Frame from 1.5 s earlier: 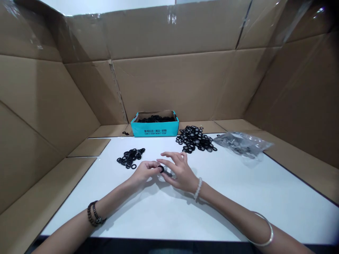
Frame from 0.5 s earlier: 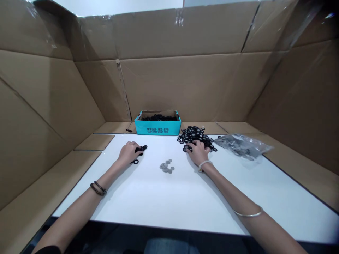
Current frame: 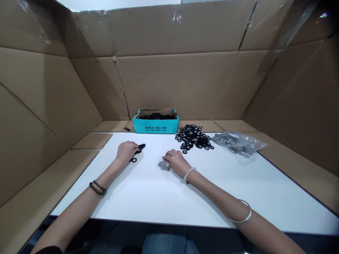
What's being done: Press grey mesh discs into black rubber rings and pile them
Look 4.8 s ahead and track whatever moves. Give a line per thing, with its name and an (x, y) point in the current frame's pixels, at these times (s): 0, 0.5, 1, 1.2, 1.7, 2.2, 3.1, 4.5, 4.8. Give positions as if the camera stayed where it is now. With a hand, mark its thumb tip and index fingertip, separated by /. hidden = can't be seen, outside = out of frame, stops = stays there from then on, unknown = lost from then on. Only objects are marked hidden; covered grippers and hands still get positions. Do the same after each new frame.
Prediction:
black rubber ring: hidden hidden (143, 146) (143, 145) (162, 160) (163, 163) (163, 163) stops
left hand: (139, 148)/(139, 151) (140, 151)/(138, 151) (144, 152)/(142, 152) (144, 147)/(143, 148) (163, 160)/(161, 165) (164, 165)/(164, 167) (160, 163)/(161, 165) stops
right hand: (167, 159)/(163, 161) (169, 159)/(168, 159) (161, 162)/(165, 161) (161, 162)/(164, 161) (163, 160)/(164, 158) (164, 163)/(165, 166) (165, 163)/(166, 167) stops

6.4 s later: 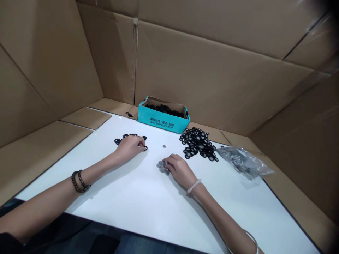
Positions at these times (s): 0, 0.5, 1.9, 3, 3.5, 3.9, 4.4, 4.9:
black rubber ring: (145, 147) (156, 157) (164, 164) (166, 170) (165, 164) (162, 166) stops
grey mesh disc: hidden (164, 164) (164, 166) (165, 171) (164, 166) (162, 168) (163, 166) (161, 168)
left hand: (146, 147)/(144, 147) (157, 157)/(153, 157) (166, 167)/(163, 166) (162, 172)/(163, 172) (168, 166)/(164, 168) (162, 169)/(161, 173) (163, 163)/(162, 165) (165, 170)/(161, 170)
right hand: (167, 164)/(163, 164) (167, 164)/(166, 166) (164, 167)/(166, 169) (164, 171)/(168, 177) (165, 166)/(168, 172) (165, 168)/(167, 174) (166, 166)/(168, 174) (164, 170)/(165, 175)

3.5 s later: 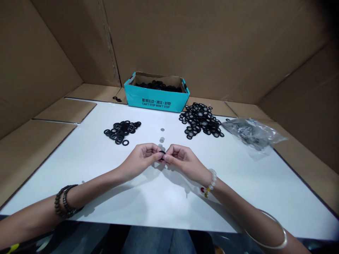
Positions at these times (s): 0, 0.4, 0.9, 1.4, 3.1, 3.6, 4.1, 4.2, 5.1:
black rubber ring: (126, 143) (126, 143) (126, 143) (126, 143) (126, 142) (143, 142) (155, 149) (155, 150) (160, 152)
left hand: (166, 154)/(162, 157) (161, 158)/(160, 161) (160, 152)/(159, 154) (164, 158)/(160, 159) (126, 141)/(126, 142) (144, 144)/(140, 141) (158, 151)/(150, 150) (159, 152)/(150, 151) (162, 156)/(154, 152)
right hand: (162, 156)/(167, 161) (164, 156)/(167, 162) (164, 155)/(167, 162) (163, 158)/(164, 164) (172, 146)/(168, 144) (165, 151)/(164, 152) (163, 153)/(163, 152) (164, 153)/(164, 153) (162, 151)/(165, 151)

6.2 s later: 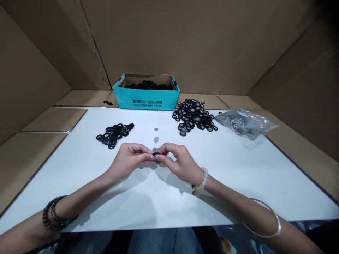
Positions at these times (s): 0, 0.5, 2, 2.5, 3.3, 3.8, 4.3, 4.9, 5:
left hand: (154, 156)/(153, 157) (158, 157)/(155, 157) (162, 157)/(157, 159) (159, 161)/(158, 162) (158, 156)/(154, 156) (160, 161)/(154, 161) (158, 161)/(156, 161) (158, 157)/(155, 158) (158, 157)/(155, 158)
right hand: (156, 155)/(158, 160) (153, 160)/(161, 162) (159, 150)/(161, 161) (159, 159)/(164, 166) (157, 156)/(161, 165) (157, 161)/(165, 171) (159, 162)/(167, 172) (158, 155)/(162, 167) (159, 156)/(162, 167)

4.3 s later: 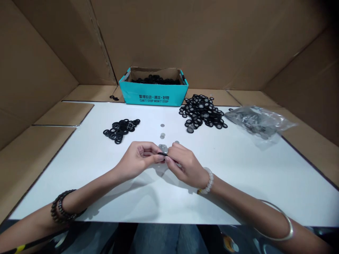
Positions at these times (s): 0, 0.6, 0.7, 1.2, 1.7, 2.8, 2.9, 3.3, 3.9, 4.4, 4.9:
left hand: (166, 158)/(163, 157) (165, 154)/(162, 154) (165, 154)/(162, 154) (163, 157)/(160, 157) (164, 151)/(164, 154) (163, 154)/(160, 155) (163, 154)/(160, 154) (165, 153)/(162, 155) (164, 152)/(160, 155) (164, 151)/(159, 151) (164, 151)/(160, 151)
right hand: (167, 159)/(174, 169) (166, 152)/(169, 164) (167, 152)/(169, 164) (165, 157)/(169, 167) (165, 149)/(170, 162) (164, 155)/(169, 164) (165, 154)/(169, 162) (165, 153)/(171, 161) (166, 150)/(171, 160) (167, 148)/(167, 150) (168, 148)/(167, 149)

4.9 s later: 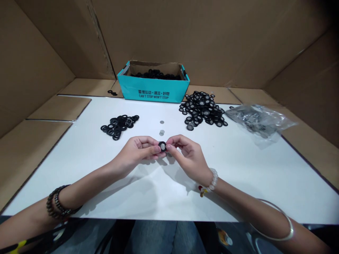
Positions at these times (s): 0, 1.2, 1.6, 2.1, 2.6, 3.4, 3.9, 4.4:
black rubber ring: (163, 146) (159, 150) (160, 152) (160, 151) (191, 124) hidden hidden hidden
grey mesh disc: (163, 146) (159, 150) (160, 152) (160, 151) (191, 124) hidden hidden hidden
grey mesh disc: hidden hidden hidden hidden hidden (167, 112) (160, 111) (177, 119)
left hand: (163, 148)/(159, 148) (162, 148)/(154, 137) (163, 151)/(152, 139) (163, 150)/(153, 140) (129, 121)/(127, 118) (146, 128)/(142, 126) stops
right hand: (167, 145)/(167, 146) (163, 154)/(155, 145) (162, 156)/(157, 149) (159, 155)/(162, 150) (190, 125)/(189, 123) (162, 133)/(160, 134) (158, 111)/(158, 110) (183, 113)/(181, 115)

